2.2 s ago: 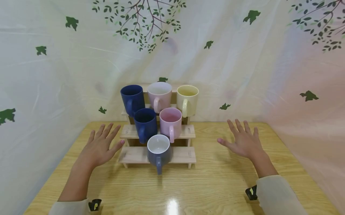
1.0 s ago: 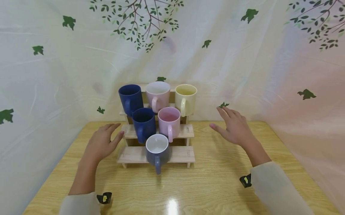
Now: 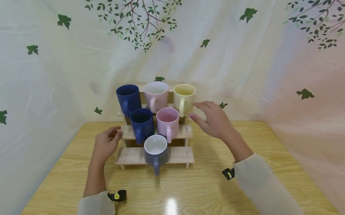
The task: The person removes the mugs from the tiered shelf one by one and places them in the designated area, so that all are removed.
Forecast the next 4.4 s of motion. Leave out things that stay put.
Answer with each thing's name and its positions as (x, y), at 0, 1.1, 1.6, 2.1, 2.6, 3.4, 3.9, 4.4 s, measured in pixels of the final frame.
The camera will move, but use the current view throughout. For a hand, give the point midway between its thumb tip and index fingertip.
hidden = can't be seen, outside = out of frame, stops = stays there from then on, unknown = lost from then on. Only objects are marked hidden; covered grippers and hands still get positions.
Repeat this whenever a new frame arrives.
yellow mug: (184, 99) (184, 99) (184, 99) (185, 101) (189, 103) (214, 103) (228, 112) (233, 117)
right hand: (192, 110) (183, 104) (182, 104) (186, 106) (196, 106) (222, 107) (234, 117) (238, 123)

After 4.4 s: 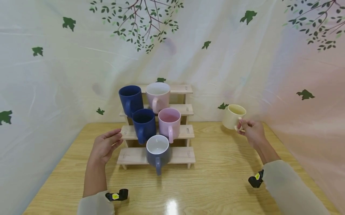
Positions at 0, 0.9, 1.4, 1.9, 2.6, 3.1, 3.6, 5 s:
right hand: (239, 123) (242, 127) (243, 124) (244, 124) (245, 106) (220, 101) (197, 102) (156, 110)

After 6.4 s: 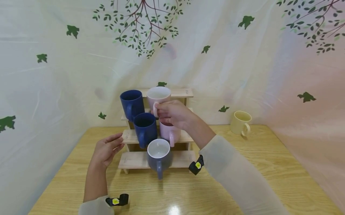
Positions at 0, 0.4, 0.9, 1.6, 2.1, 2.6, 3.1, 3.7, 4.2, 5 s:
pale pink mug with white inside: (159, 99) (159, 99) (157, 99) (159, 91) (169, 85) (188, 81) (212, 83) (229, 99) (229, 114) (224, 124)
right hand: (155, 106) (154, 104) (155, 103) (161, 95) (172, 89) (191, 86) (216, 90) (234, 104) (234, 119) (228, 127)

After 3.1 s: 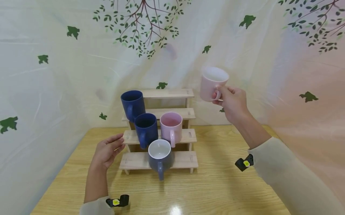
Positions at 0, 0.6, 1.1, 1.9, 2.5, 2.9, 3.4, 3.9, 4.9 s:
pale pink mug with white inside: (213, 84) (231, 99) (230, 114) (225, 124) stops
right hand: (217, 91) (236, 105) (236, 119) (229, 127) (229, 127) (230, 126) (235, 121) (221, 102) (162, 105)

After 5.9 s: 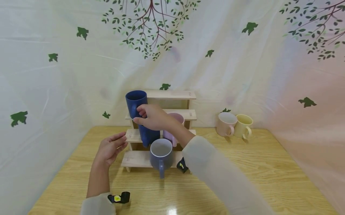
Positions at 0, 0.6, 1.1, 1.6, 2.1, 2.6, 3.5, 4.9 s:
navy blue mug: (136, 104) (136, 104) (136, 104) (136, 103) (134, 104) (131, 103) (144, 85) (217, 83)
right hand: (136, 115) (134, 111) (132, 110) (131, 111) (132, 110) (131, 111) (145, 94) (216, 92)

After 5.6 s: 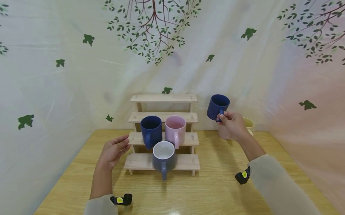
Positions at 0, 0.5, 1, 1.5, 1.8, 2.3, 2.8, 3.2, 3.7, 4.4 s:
navy blue mug: (218, 107) (214, 119) (211, 128) (210, 131) (210, 130) (210, 129) stops
right hand: (220, 116) (216, 127) (213, 134) (212, 137) (213, 137) (212, 136) (214, 132) (211, 129) (199, 133) (183, 141)

